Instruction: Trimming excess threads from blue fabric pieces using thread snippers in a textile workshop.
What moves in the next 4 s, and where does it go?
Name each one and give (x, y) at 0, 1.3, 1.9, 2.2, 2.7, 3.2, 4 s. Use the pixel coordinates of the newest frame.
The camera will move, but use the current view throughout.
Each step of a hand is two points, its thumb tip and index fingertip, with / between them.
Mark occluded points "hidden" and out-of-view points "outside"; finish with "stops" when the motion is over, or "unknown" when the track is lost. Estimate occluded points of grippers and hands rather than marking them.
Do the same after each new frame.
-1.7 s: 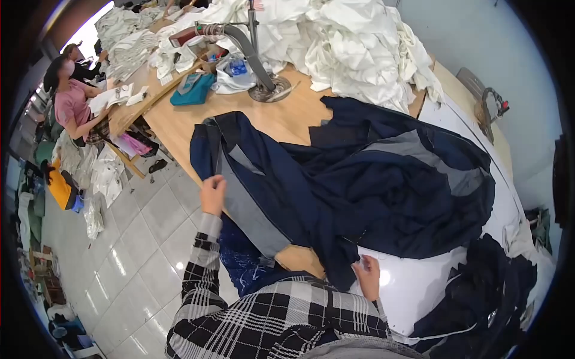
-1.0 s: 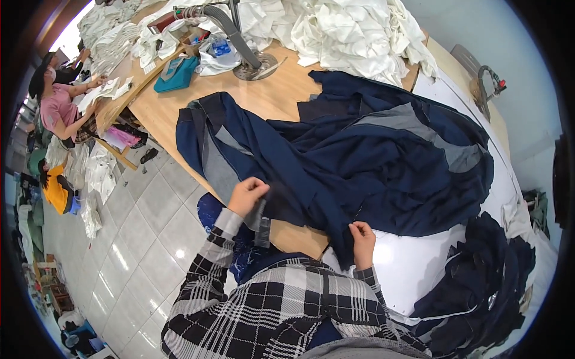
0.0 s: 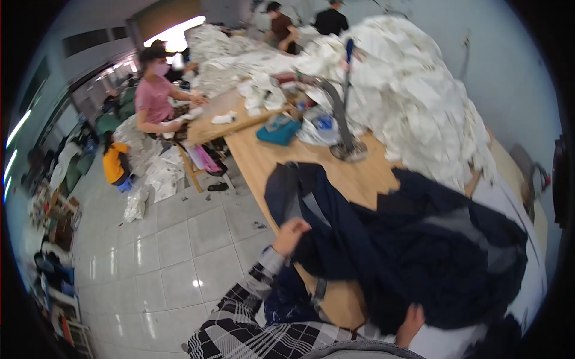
navy blue garment with grey lining: (337, 233) (337, 255) (345, 264) (359, 271) (347, 269) (340, 265) (354, 268)
metal thread snippers: hidden hidden (349, 293) (341, 288) (327, 279) (313, 269) (346, 284)
left hand: (304, 227)/(305, 228) (253, 263)/(251, 262) (351, 299)/(363, 281) (345, 297)/(348, 294) (345, 306)/(342, 302) (327, 279)/(329, 273) (354, 295)/(358, 292)
right hand: (410, 307)/(414, 304) (420, 268)/(417, 268) (380, 299)/(379, 285) (391, 313)/(398, 295) (328, 338)/(329, 331) (346, 287)/(341, 275) (371, 299)/(370, 293)

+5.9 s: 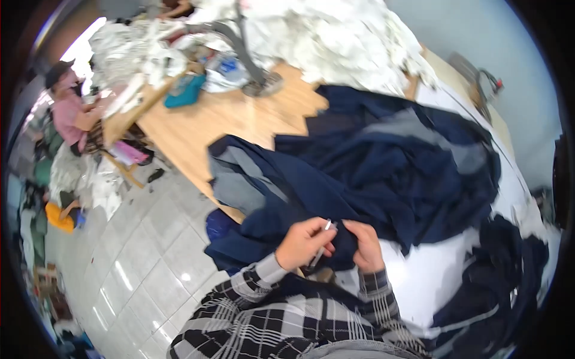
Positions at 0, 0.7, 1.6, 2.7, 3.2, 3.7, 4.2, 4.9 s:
navy blue garment with grey lining: (287, 202) (290, 201) (281, 208) (281, 209) (287, 203) (294, 203) (301, 200) (299, 202)
metal thread snippers: (323, 235) hidden hidden hidden hidden (302, 224) (316, 233) (318, 236)
left hand: (333, 231)/(336, 233) (293, 344)/(302, 348) (324, 237)/(326, 220) (329, 239)/(328, 234) (326, 235)/(324, 230) (309, 235)/(309, 209) (317, 244)/(310, 227) (315, 245)/(308, 231)
right hand: (348, 224)/(340, 223) (341, 227)/(336, 226) (346, 224)/(340, 222) (331, 242)/(338, 235) (329, 249)/(324, 243) (330, 232)/(329, 215) (330, 237)/(329, 217) (328, 242)/(323, 223)

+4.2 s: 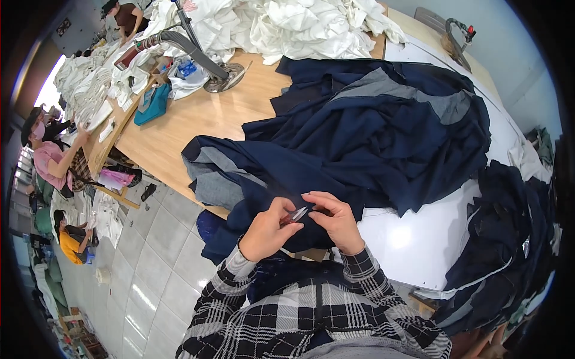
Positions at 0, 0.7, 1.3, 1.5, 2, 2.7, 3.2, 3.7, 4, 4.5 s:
navy blue garment with grey lining: (274, 184) (273, 187) (271, 194) (267, 189) (262, 198) (255, 193) (255, 187) (266, 191) (269, 188) (264, 185)
metal thread snippers: (297, 215) (300, 217) (227, 208) (228, 212) hidden hidden hidden (295, 221) (298, 219) (293, 210)
left hand: (300, 226)/(289, 209) (299, 227)/(288, 214) (249, 218)/(249, 218) (247, 217)/(247, 215) (207, 222)/(193, 205) (287, 226)/(286, 223) (282, 215)/(281, 214) (302, 227)/(299, 219) (302, 224)/(299, 216) (297, 218)/(292, 212)
right hand: (312, 216)/(306, 196) (312, 221)/(301, 203) (307, 226)/(293, 205) (302, 224)/(287, 204) (300, 238)/(290, 202) (299, 226)/(301, 222) (301, 222)/(301, 217) (318, 220)/(316, 214) (325, 215)/(323, 209) (330, 209)/(328, 203)

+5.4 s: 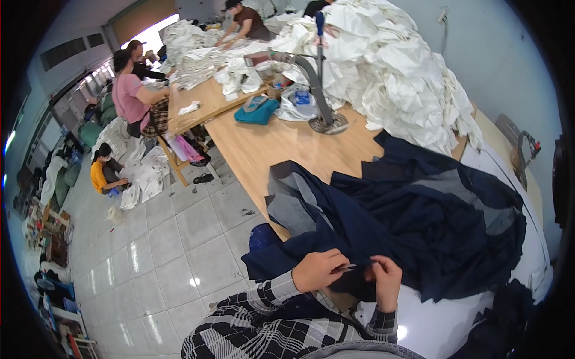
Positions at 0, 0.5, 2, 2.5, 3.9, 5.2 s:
navy blue garment with grey lining: (328, 229) (340, 230) (341, 234) (341, 235) (342, 236) (331, 232)
metal thread snippers: (345, 267) (339, 266) (345, 259) (347, 255) (359, 268) (359, 263)
left hand: (343, 272)/(346, 265) (348, 271)/(351, 262) (354, 264)/(353, 264) (354, 265)/(353, 267) (359, 277)/(359, 267) (365, 274)/(363, 269)
right hand: (373, 262)/(371, 257) (379, 256)/(377, 247) (359, 270)/(373, 245) (361, 273)/(367, 247) (368, 269)/(390, 242) (369, 277)/(387, 249)

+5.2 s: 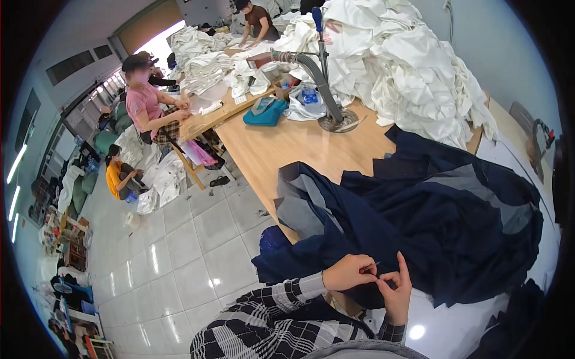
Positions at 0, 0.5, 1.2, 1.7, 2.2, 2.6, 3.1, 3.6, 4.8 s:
navy blue garment with grey lining: (341, 235) (343, 234) (342, 235) (342, 233) (339, 234) (350, 230) (353, 234) stops
metal thread snippers: (369, 267) (374, 267) (371, 272) (372, 267) (368, 265) (355, 256) (357, 258) (358, 256) (366, 273)
left hand: (375, 279)/(373, 274) (376, 274)/(373, 269) (369, 276)/(367, 271) (369, 276)/(367, 272) (373, 273)/(370, 273) (369, 268)/(370, 260) (366, 272)/(371, 256) (369, 269)/(369, 258) (366, 282)/(370, 270)
right hand: (379, 282)/(400, 253) (377, 276)/(396, 251) (373, 279)/(392, 252) (374, 278)/(391, 249) (375, 278)/(390, 251) (372, 272)/(381, 260) (370, 277)/(371, 275) (375, 275)/(373, 273) (374, 277)/(374, 274)

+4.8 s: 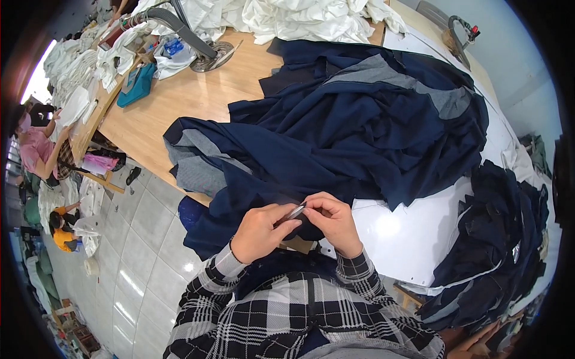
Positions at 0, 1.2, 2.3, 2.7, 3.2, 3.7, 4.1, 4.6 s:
metal thread snippers: (294, 213) (295, 213) (293, 208) (294, 209) (289, 202) (284, 198) stops
left hand: (298, 223)/(296, 207) (298, 222)/(300, 213) (305, 217)/(305, 210) (306, 217)/(304, 208) (301, 208)/(303, 210) (301, 204)/(300, 206) (303, 202)/(304, 206) (305, 204)/(306, 201)
right hand: (306, 212)/(304, 208) (307, 213)/(307, 210) (313, 217)/(313, 212) (314, 217)/(317, 212) (310, 218)/(310, 216) (313, 214)/(309, 206) (315, 214)/(310, 210) (315, 215)/(311, 211)

